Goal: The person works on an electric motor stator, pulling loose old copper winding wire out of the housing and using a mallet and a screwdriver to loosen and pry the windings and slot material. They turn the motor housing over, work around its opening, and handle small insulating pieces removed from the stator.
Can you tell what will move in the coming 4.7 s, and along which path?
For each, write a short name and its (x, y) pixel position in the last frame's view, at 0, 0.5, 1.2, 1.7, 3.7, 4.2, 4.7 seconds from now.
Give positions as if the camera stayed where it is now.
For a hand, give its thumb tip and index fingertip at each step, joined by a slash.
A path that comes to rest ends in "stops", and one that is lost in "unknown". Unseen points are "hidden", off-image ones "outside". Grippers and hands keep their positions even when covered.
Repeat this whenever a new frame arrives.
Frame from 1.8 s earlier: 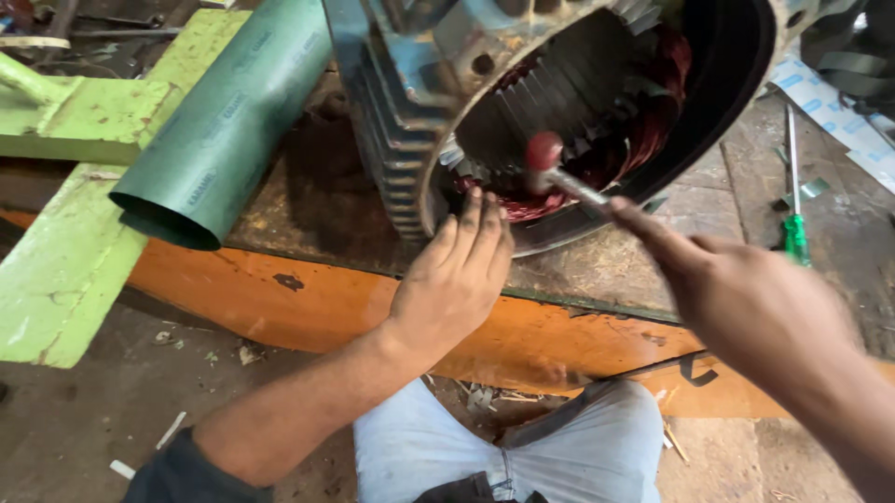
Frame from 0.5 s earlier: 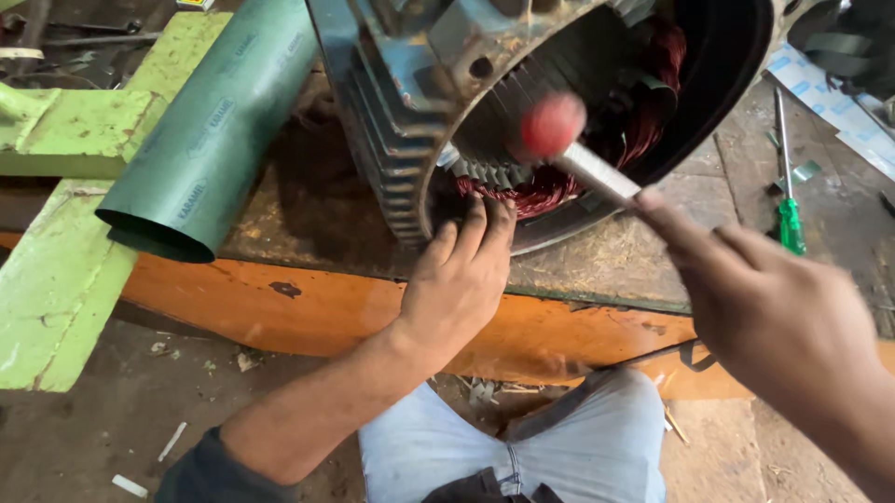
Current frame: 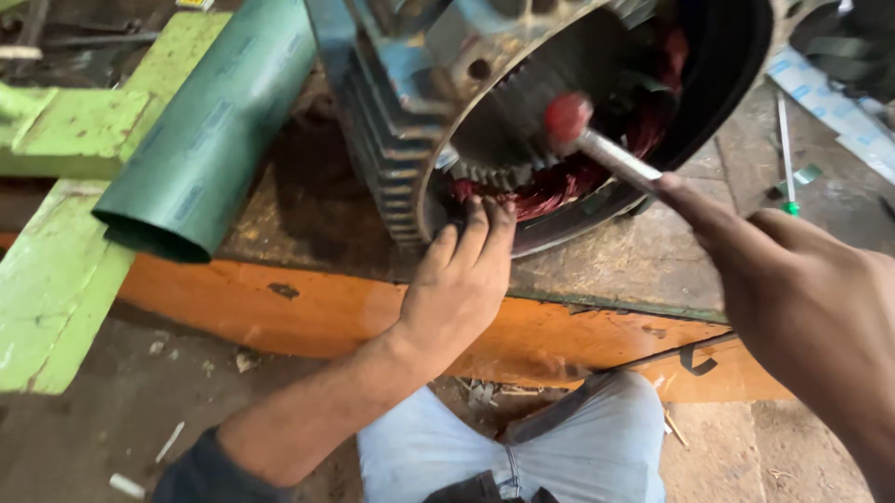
red-tipped mallet with steel handle: (608, 154) (616, 179) (615, 213) (612, 194) (785, 171) stops
left hand: (494, 259)/(498, 203) (493, 258)/(498, 202) (494, 260)/(498, 200) (484, 277)/(493, 217) (497, 230)/(494, 181) (501, 237)/(506, 215) (490, 229)/(497, 211)
right hand: (708, 245)/(672, 191) (715, 270)/(678, 221) (695, 302)/(673, 248) (648, 286)/(653, 232) unknown

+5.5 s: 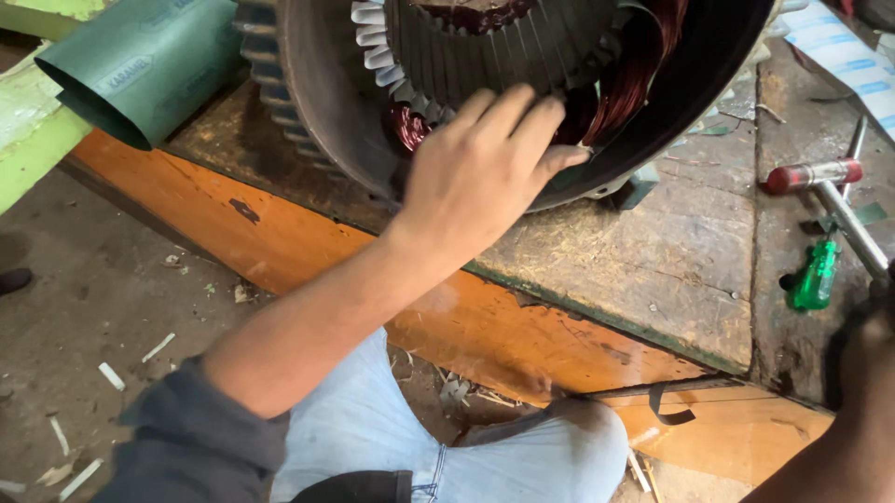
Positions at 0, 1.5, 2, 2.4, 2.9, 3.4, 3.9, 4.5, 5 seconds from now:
long green-handled screwdriver: (834, 226) (834, 226) (834, 226) (834, 226) (834, 226) (834, 226) (852, 244) (815, 437) (470, 325)
left hand: (581, 155)/(549, 104) (549, 179)/(512, 135) (442, 170)/(439, 164) (455, 248)/(448, 208) (443, 190)/(436, 130) (428, 170)/(437, 143) (435, 178)/(432, 166) (435, 294)/(434, 264) (465, 309)/(452, 264)
right hand: (877, 298)/(873, 287) (892, 297)/(886, 281) (828, 296)/(825, 282) (799, 294)/(798, 269) (788, 291)/(800, 275) (782, 288)/(798, 276) (797, 282)/(825, 287) outside/(742, 488) (498, 452)/(501, 410)

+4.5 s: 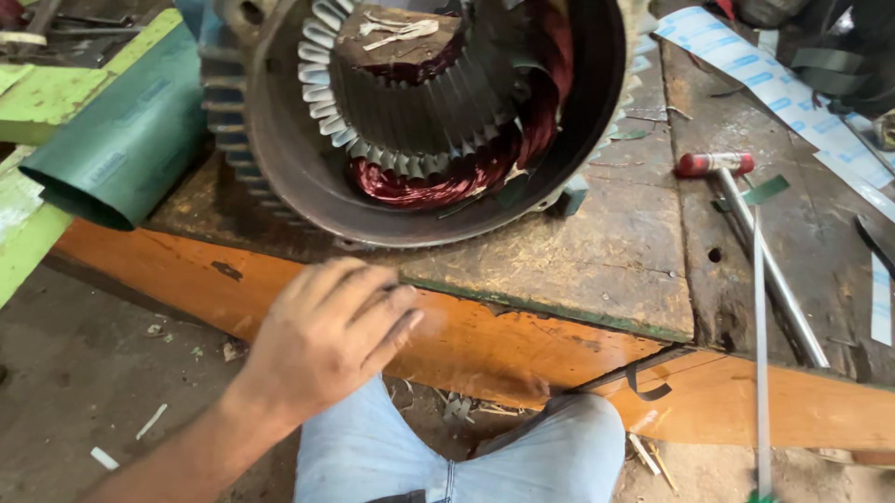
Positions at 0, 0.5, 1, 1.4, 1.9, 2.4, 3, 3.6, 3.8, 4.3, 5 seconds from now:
long green-handled screwdriver: (762, 384) (453, 341) (464, 340) (457, 332) (453, 335) (466, 329) (470, 325) (479, 322) (475, 321) (459, 327) (460, 318)
left hand: (414, 318)/(408, 291) (443, 326)/(425, 289) (452, 302)/(439, 265) (411, 260)/(412, 229) (382, 237)/(387, 198) (435, 289)/(433, 256) (440, 283)/(439, 256) (414, 265)/(416, 238) (407, 256)/(410, 231) (397, 214)/(400, 179) (383, 188)/(386, 157)
right hand: (726, 473)/(725, 446) (502, 456)/(498, 416) (513, 450)/(504, 402) (499, 433)/(494, 386) (493, 438)/(480, 397) (507, 427)/(501, 389) (505, 418)/(504, 380) (517, 412)/(520, 374) (512, 414)/(514, 373) (490, 428)/(492, 386) (489, 406)/(478, 365)

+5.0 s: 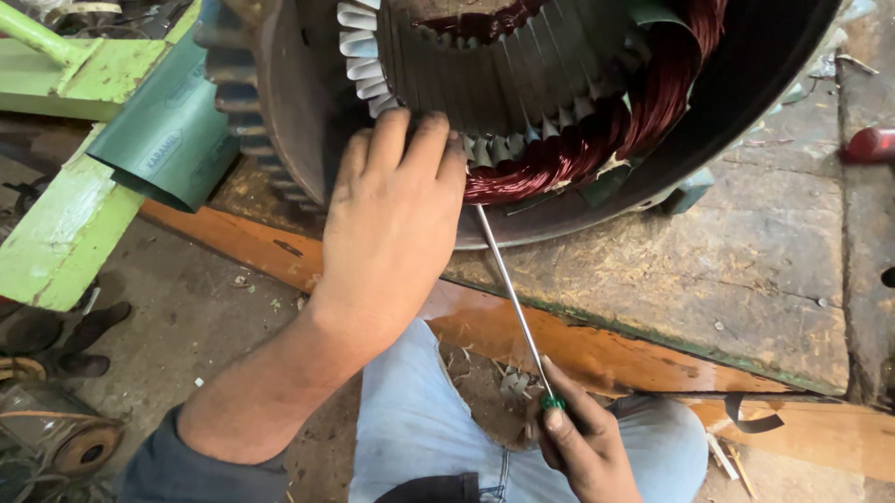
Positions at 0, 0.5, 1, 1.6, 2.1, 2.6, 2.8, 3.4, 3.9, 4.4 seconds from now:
long green-handled screwdriver: (526, 328) (531, 331) (526, 323) (470, 351) (508, 344) (545, 400) (553, 375) outside (870, 227) (891, 221)
left hand: (443, 180)/(446, 142) (445, 177)/(456, 153) (440, 175)/(445, 156) (438, 198)/(457, 159) (455, 196)/(468, 157) (491, 184)/(494, 145) (491, 172)/(497, 136) (555, 180)/(542, 143) (544, 186)/(544, 153) (541, 181)/(538, 154)
right hand: (552, 417)/(542, 366) (554, 420)/(558, 369) (551, 405)/(541, 356) (503, 395)/(466, 337) (532, 392)/(510, 327) (618, 399)/(540, 328) (640, 382)/(548, 317) outside (861, 291)/(894, 259) outside

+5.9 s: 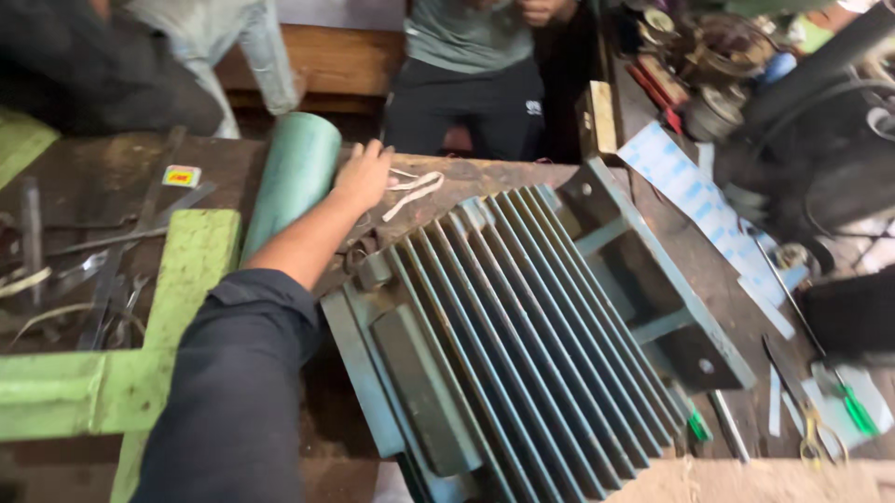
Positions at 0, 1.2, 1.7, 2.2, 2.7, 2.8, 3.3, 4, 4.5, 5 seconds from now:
white cotton string: (415, 189) (415, 189) (415, 189) (279, 147) outside outside (619, 458) (630, 469) outside outside
left hand: (396, 178)/(389, 155) (291, 321)/(289, 311) (399, 191)/(388, 169) (301, 162)/(294, 155) outside outside outside/(634, 498) (619, 495)/(600, 462) outside/(662, 497) outside
right hand: (685, 474)/(693, 451) (569, 448)/(568, 407) (634, 458)/(613, 438) (599, 444)/(581, 415) outside/(573, 462) outside/(583, 441) (616, 389)/(608, 379) (616, 406)/(609, 393) (680, 489)/(670, 482) outside/(687, 495)

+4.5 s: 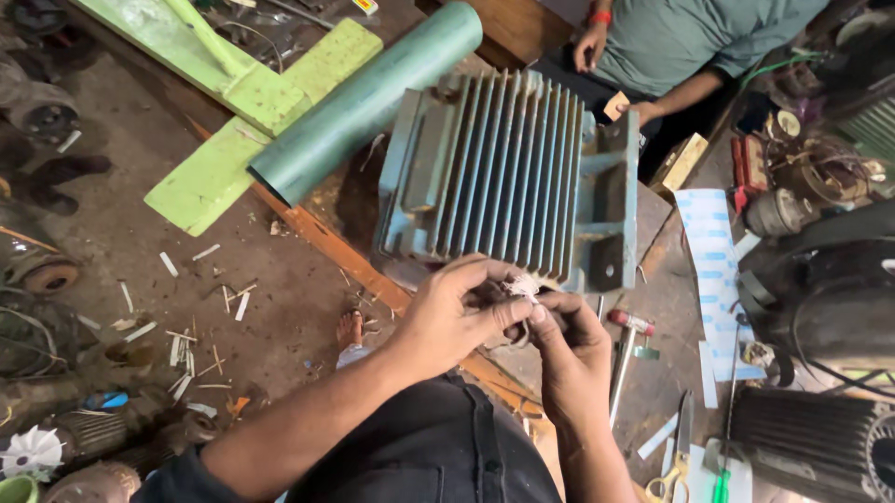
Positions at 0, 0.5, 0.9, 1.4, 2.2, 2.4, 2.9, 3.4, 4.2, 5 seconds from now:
white cotton string: (523, 288) (532, 310) (538, 309) (543, 330) (554, 360) (554, 375) (528, 407) (503, 438) (450, 373) (474, 334)
left hand: (521, 307)/(522, 286) (525, 316)/(531, 309) (533, 316)/(536, 317) (544, 314)/(547, 318) (530, 316)/(534, 331) (528, 332)/(533, 348) (514, 361)/(524, 381) (480, 438)/(487, 437) (188, 271)/(187, 271) (474, 339)/(472, 335)
right hand: (536, 312)/(533, 309) (540, 331)/(538, 322) (547, 327)/(547, 319) (570, 324)/(562, 319) (613, 353)/(585, 347) (617, 376)/(587, 362) (560, 445)/(572, 459) (548, 492)/(547, 472) (753, 493)/(754, 485) (492, 356)/(491, 342)

